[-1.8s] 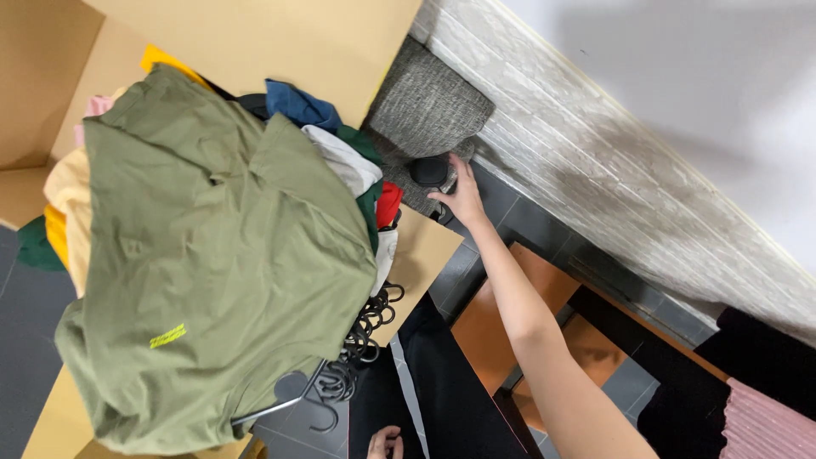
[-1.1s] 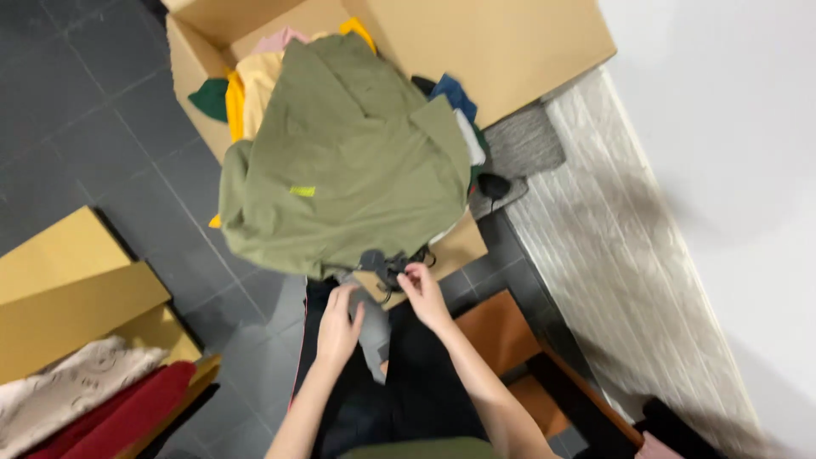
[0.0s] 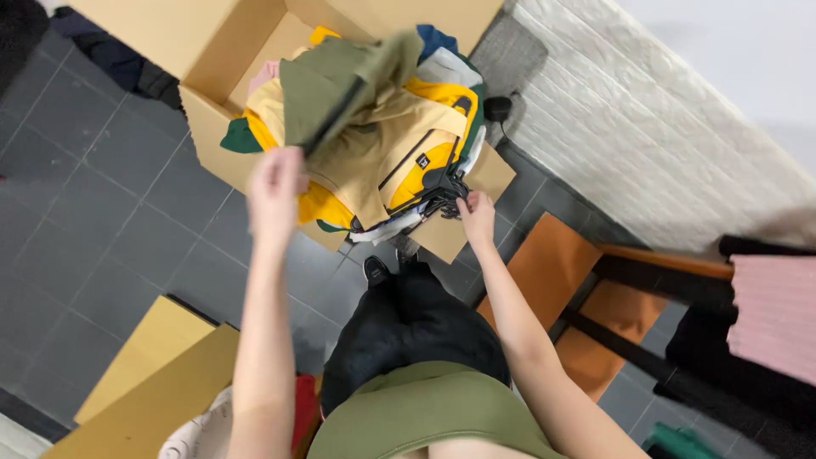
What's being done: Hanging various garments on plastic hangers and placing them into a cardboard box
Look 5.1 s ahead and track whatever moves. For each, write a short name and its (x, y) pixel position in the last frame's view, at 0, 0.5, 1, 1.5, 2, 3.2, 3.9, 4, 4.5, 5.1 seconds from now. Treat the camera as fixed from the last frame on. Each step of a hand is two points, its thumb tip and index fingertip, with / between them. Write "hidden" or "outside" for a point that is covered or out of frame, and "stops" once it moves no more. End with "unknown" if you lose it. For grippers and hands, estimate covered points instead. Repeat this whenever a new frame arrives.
olive green shirt on hanger: (344, 89) (171, 212) (194, 290) (212, 353) (218, 380) (258, 391) (268, 351) (261, 348) (308, 355) (281, 378)
pale yellow printed top on hanger: (376, 147) (376, 147) (325, 141) (119, 241) (83, 367) (175, 372) (208, 281) (209, 280) (205, 330) (28, 423)
bright yellow T-shirt on hanger: (421, 166) (421, 166) (421, 166) (421, 166) (421, 166) (421, 166) (421, 166) (329, 147) (123, 267) outside
left hand: (294, 157)/(301, 161) (5, 397)/(53, 391) unknown
right hand: (458, 200)/(468, 198) (475, 185)/(474, 199) (438, 153)/(440, 163) (171, 258)/(189, 266) (77, 454)/(105, 439) (234, 344)/(242, 337) (469, 188)/(470, 193) (459, 176)/(459, 173) (272, 178)/(271, 170) (106, 408)/(106, 401)

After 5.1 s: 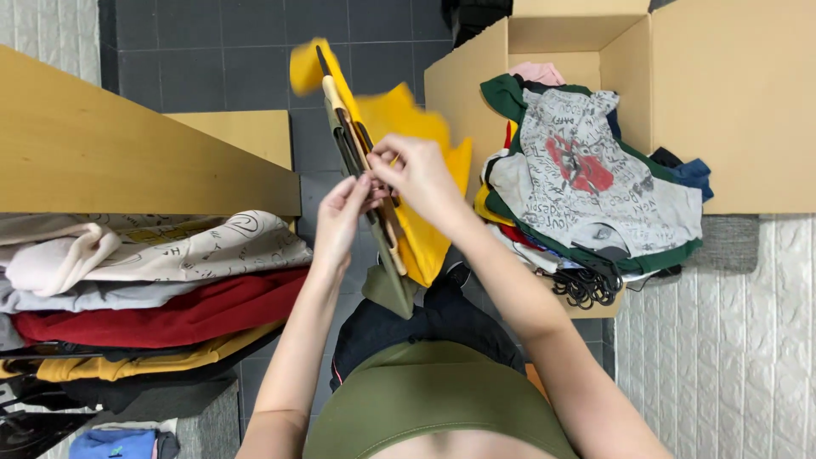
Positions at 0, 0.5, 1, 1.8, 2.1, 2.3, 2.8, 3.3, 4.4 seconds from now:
olive green shirt on hanger: (383, 261) (397, 263) (404, 263) (418, 272) (420, 276) (412, 276) (388, 277) (394, 274) (456, 276)
pale yellow printed top on hanger: (342, 115) (302, 116) (345, 150) (372, 154) (366, 148) (352, 135) (333, 116) (312, 126) (367, 126)
bright yellow T-shirt on hanger: (402, 172) (362, 180) (393, 203) (413, 206) (412, 213) (406, 208) (391, 238) (366, 190) (401, 163)
gray graphic shirt on hanger: (587, 179) (587, 179) (587, 179) (632, 178) (642, 159) (634, 110) (361, 122) (318, 119) (392, 121)
left hand: (363, 175)/(376, 170) (338, 176)/(340, 181) (344, 194)/(352, 197) (370, 212)/(379, 215) (372, 205)/(379, 206) (370, 195)/(377, 195) (373, 184)/(385, 181) (365, 172)/(377, 171) (396, 180)/(410, 169)
right hand: (369, 160)/(371, 155) (453, 201)/(451, 185) (605, 289)/(602, 298) (647, 265)/(633, 264) (657, 216)/(644, 225) (621, 168)/(609, 181) (392, 175)/(397, 187) (369, 231)/(392, 187) (428, 225)/(438, 211)

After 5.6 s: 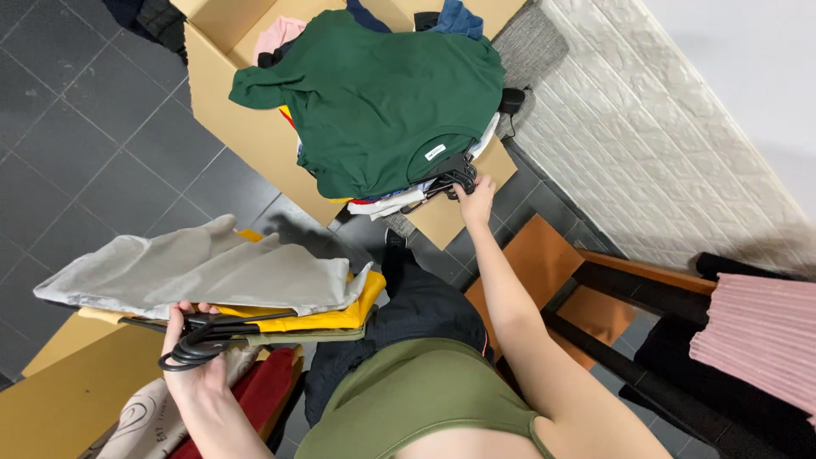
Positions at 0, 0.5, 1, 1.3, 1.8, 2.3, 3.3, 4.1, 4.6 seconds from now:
olive green shirt on hanger: (306, 337) (324, 337) (331, 340) (314, 346) (300, 351) (291, 353) (296, 341) (269, 367) (287, 352)
pale yellow printed top on hanger: (102, 315) (112, 325) (109, 322) (98, 314) (79, 317) (99, 325) (98, 313) (30, 371) (59, 371)
bright yellow T-shirt on hanger: (319, 316) (329, 314) (310, 320) (296, 326) (294, 337) (310, 337) (310, 323) (255, 350) (271, 338)
gray graphic shirt on hanger: (204, 270) (210, 275) (187, 289) (109, 298) (296, 325) (320, 326) (324, 308) (2, 359) (169, 336)
dark green T-shirt on hanger: (383, 102) (375, 100) (264, 81) (169, 203) (130, 273) (219, 272) (216, 257) (59, 324) (85, 349)
navy lettered tank top on hanger: (367, 17) (367, 17) (367, 17) (367, 17) (367, 17) (367, 17) (344, 85) (235, 218) (165, 284)
left hand: (169, 307)/(181, 308) (193, 319)/(197, 312) (201, 307)/(207, 296) (188, 302)/(190, 284) (160, 309)/(177, 308) (161, 316)/(169, 323) (176, 305)/(184, 299) (130, 336)/(137, 319) (144, 332)/(154, 319)
right hand: (456, 187)/(474, 185) (475, 132)/(471, 132) (292, 131)/(288, 132) (177, 307)/(173, 307) (178, 338)/(181, 338) (468, 191)/(467, 199) (405, 129)/(397, 123) (128, 352)/(107, 347) (160, 360)/(142, 357)

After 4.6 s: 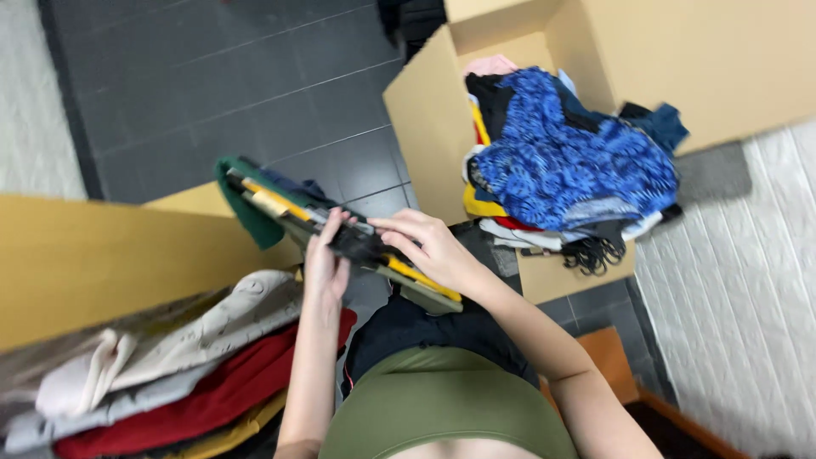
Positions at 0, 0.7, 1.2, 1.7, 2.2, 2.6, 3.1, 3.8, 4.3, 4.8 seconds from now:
olive green shirt on hanger: (421, 293) (432, 298) (441, 303) (465, 304) (460, 289) (430, 297) (386, 308) (429, 299) (443, 314) (472, 311)
pale yellow printed top on hanger: (268, 203) (315, 197) (330, 190) (336, 195) (313, 189) (286, 193) (227, 203) (293, 226) (317, 234) (342, 197)
bright yellow T-shirt on hanger: (414, 274) (449, 292) (458, 296) (472, 293) (457, 270) (435, 284) (389, 294) (440, 290) (459, 304) (479, 300)
gray graphic shirt on hanger: (356, 224) (450, 282) (447, 280) hidden hidden hidden hidden hidden hidden hidden
dark green T-shirt on hanger: (252, 204) (371, 181) (359, 162) (331, 174) (290, 187) (265, 188) (190, 168) (274, 205) (299, 213) (323, 182)
navy lettered tank top on hanger: (306, 194) (386, 210) (396, 210) (408, 215) (345, 171) hidden hidden hidden hidden hidden
blue leaf-print top on hanger: (567, 159) (567, 159) (561, 157) (555, 101) (437, 134) (398, 151) (328, 197) (342, 228) (376, 230) (402, 215)
black T-shirt with patterned sleeves on hanger: (580, 112) (580, 112) (580, 112) (580, 112) (580, 112) (580, 112) (580, 112) (580, 112) (551, 157) (539, 77)
left hand: (336, 211)/(340, 207) (361, 210)/(363, 209) (368, 214)/(369, 198) (392, 219)/(387, 203) (384, 206)/(376, 189) (343, 207)/(349, 198) (286, 221)/(294, 223) (326, 227)/(325, 233) (353, 244)/(355, 241) (399, 226)/(397, 208)
right hand: (388, 230)/(372, 220) (599, 255)/(600, 266) (639, 224)/(630, 226) (613, 102)/(605, 106) (425, 204)/(421, 199) (377, 228)/(370, 228) (400, 223)/(394, 207) (607, 240)/(607, 254) (641, 209)/(638, 208) (621, 123)/(608, 106)

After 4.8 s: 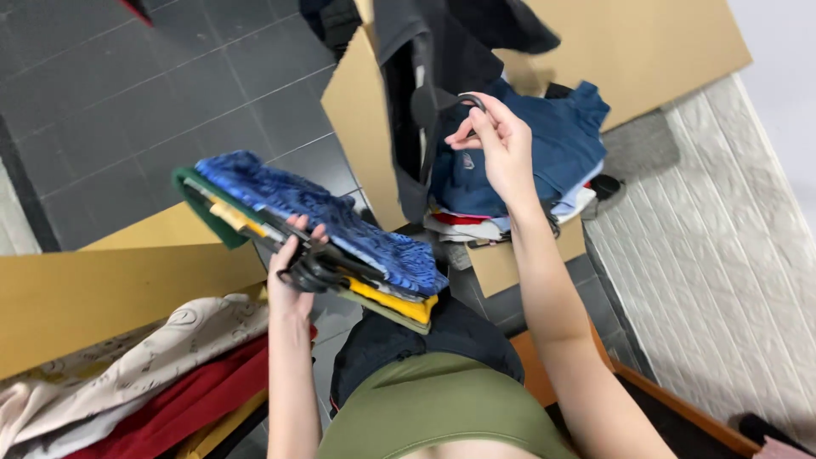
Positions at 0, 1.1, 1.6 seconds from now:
olive green shirt on hanger: (383, 312) (371, 350) outside
pale yellow printed top on hanger: (229, 217) (295, 229) (429, 360)
bright yellow T-shirt on hanger: (389, 301) (412, 372) outside
gray graphic shirt on hanger: hidden (303, 211) (445, 352)
dark green T-shirt on hanger: (204, 204) (264, 229) (413, 351)
blue leaf-print top on hanger: (325, 223) (313, 206) (458, 354)
black T-shirt with patterned sleeves on hanger: (440, 70) (363, 250) (474, 390)
left hand: (295, 238)/(295, 219) (371, 286)/(372, 254) (456, 427)/(469, 399)
right hand: (475, 112)/(462, 97) (403, 324)/(392, 303) outside

